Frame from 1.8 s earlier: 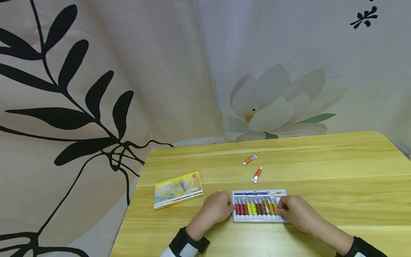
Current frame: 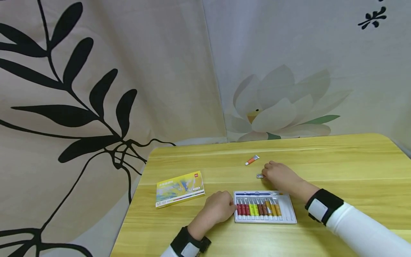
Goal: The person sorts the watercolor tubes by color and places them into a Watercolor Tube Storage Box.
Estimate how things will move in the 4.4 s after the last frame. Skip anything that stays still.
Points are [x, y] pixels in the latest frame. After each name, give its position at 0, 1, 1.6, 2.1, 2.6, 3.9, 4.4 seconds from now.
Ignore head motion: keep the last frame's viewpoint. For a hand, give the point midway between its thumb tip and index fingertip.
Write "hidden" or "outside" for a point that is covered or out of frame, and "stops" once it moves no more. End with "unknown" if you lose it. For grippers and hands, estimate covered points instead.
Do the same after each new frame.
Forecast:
orange watercolor tube: [263, 176] [282, 184] [283, 206] [281, 208] stops
right hand: [263, 177] [279, 187] [278, 207] [277, 209] [280, 214] [268, 176] [247, 167]

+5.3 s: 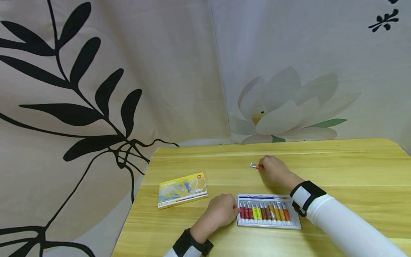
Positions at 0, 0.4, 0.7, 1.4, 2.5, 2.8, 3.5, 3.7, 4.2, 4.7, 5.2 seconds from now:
orange watercolor tube: [258, 166] [265, 162] [278, 167] [294, 209] [292, 216] [292, 216] [292, 216] [292, 216] [293, 216] [293, 216] [296, 215]
left hand: [234, 213] [234, 213] [234, 213] [233, 213] [234, 213] [234, 214] [234, 213] [234, 213] [234, 214] [234, 214] [224, 198]
right hand: [257, 169] [264, 166] [276, 172] [288, 210] [292, 221] [292, 221] [292, 221] [292, 221] [295, 216] [295, 216] [298, 214]

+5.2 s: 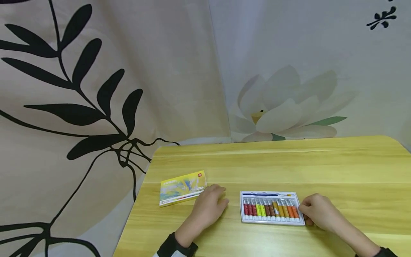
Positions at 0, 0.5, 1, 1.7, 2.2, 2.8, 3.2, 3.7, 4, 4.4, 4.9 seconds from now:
orange watercolor tube: [290, 211] [302, 210] [317, 208] [320, 200] [310, 196] [303, 195] stops
orange watercolor tube: [295, 212] [308, 211] [322, 208] [325, 201] [315, 196] [307, 196] [306, 196] stops
white tray of watercolor tubes: [272, 208] [283, 205] [297, 202] [300, 194] [291, 190] [284, 191] stops
yellow watercolor box sleeve: [184, 188] [184, 186] [184, 187] [201, 187] [219, 188] [229, 188] [231, 189] stops
left hand: [224, 195] [181, 186] [169, 193] [181, 190] [200, 189] [208, 190] stops
right hand: [298, 211] [310, 209] [325, 208] [327, 199] [317, 196] [309, 195] [307, 193] stops

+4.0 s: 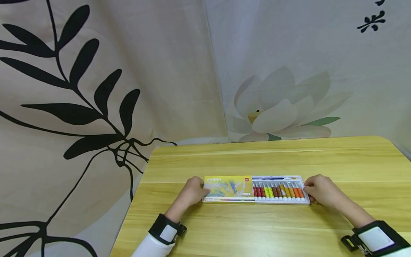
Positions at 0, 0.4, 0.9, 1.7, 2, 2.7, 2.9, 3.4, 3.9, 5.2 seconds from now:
orange watercolor tube: [297, 192] [295, 193] [295, 192] [287, 193] [284, 192] [280, 189] [278, 186] hidden hidden hidden
orange watercolor tube: [301, 192] [300, 193] [299, 192] [291, 193] [289, 192] [284, 189] [282, 186] [276, 186] hidden hidden
white tray of watercolor tubes: [278, 190] [277, 190] [277, 190] [269, 190] [266, 189] [271, 186] [271, 184] [274, 183] hidden hidden
yellow watercolor box sleeve: [229, 188] [229, 188] [230, 188] [237, 190] [238, 189] [243, 185] [245, 183] [248, 183] [253, 184] hidden
left hand: [206, 191] [206, 191] [206, 191] [213, 191] [214, 190] [219, 186] [220, 185] [224, 185] [227, 186] unknown
right hand: [301, 189] [300, 190] [299, 190] [291, 191] [289, 189] [284, 186] [283, 184] [277, 183] [279, 188] unknown

